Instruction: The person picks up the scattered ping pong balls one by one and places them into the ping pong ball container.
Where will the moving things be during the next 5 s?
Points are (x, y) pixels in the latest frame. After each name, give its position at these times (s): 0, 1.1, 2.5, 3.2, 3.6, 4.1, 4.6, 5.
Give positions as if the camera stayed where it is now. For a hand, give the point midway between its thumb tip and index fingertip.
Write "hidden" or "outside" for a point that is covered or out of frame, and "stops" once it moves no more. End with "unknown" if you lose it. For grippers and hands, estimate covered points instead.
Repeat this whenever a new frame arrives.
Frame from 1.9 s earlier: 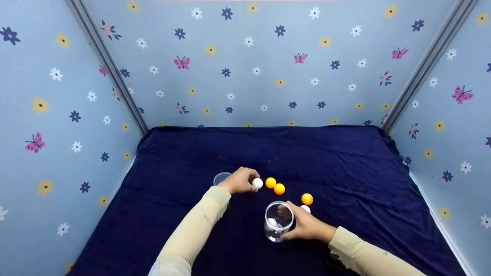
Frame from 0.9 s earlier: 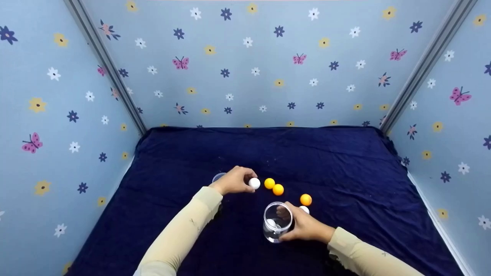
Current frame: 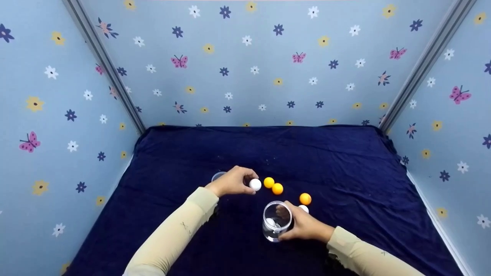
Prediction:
white ping pong ball: (255, 185) (260, 190) (272, 205) (273, 210) (273, 210) (273, 211) (279, 222) (279, 222)
left hand: (251, 183) (256, 190) (267, 203) (268, 208) (268, 208) (268, 208) (268, 208) (269, 202)

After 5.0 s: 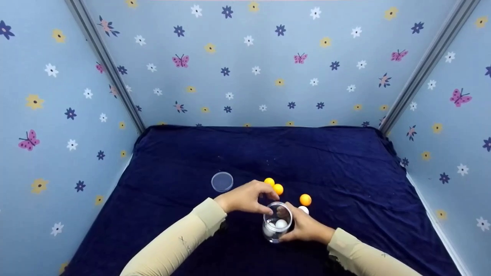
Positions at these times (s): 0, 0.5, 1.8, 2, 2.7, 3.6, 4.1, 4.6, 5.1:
left hand: (269, 203) (268, 192) (264, 179) (264, 178) (262, 176) (263, 177) stops

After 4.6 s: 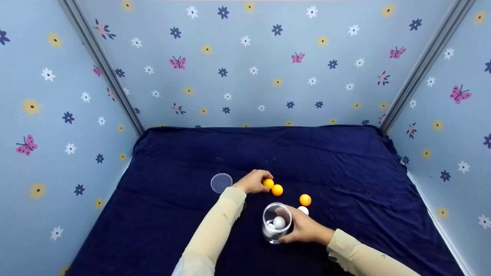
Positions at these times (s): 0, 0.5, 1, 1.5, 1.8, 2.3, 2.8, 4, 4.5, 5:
orange ping pong ball: (268, 183) (267, 181) (267, 180) (266, 180) (264, 181) (263, 181) (262, 181) (265, 188) (265, 189) (267, 193)

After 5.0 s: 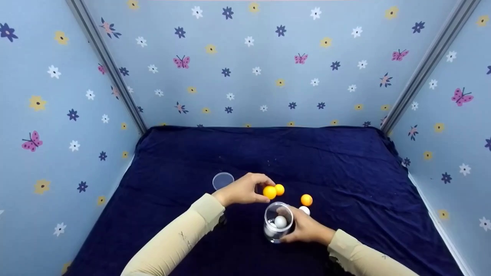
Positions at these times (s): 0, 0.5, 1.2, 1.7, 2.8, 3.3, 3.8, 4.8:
orange ping pong ball: (269, 192) (271, 199) (274, 209) (274, 212) (273, 218) stops
left hand: (266, 190) (269, 198) (270, 207) (269, 210) (266, 204) (261, 202) (256, 202) (253, 202)
right hand: (273, 222) (273, 221) (270, 219) (271, 218) (269, 221) (270, 222) (272, 217) (279, 205)

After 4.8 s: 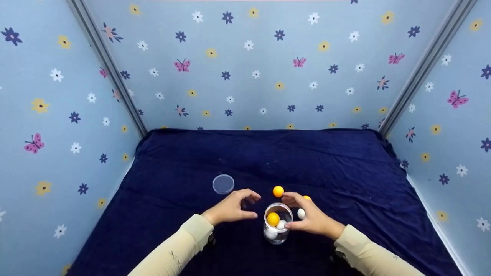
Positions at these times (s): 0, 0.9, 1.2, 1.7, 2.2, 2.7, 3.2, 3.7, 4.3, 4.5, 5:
left hand: (253, 204) (259, 212) (262, 214) (266, 216) (268, 220) stops
right hand: (279, 206) (291, 187) (295, 186) (298, 186) (304, 187) (307, 189) (309, 190) (307, 191) (304, 194) (302, 195) (300, 197)

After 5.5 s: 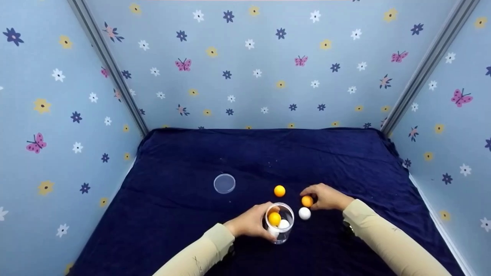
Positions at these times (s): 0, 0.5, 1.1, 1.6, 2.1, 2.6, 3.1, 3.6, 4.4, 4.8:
orange ping pong ball: (307, 201) (307, 201) (309, 192) (311, 187) (309, 187) (306, 187) (300, 189) (295, 191) (291, 200) (288, 208)
right hand: (301, 198) (300, 199) (302, 191) (304, 185) (302, 185) (298, 185) (293, 187) (288, 189) (284, 198) (281, 204)

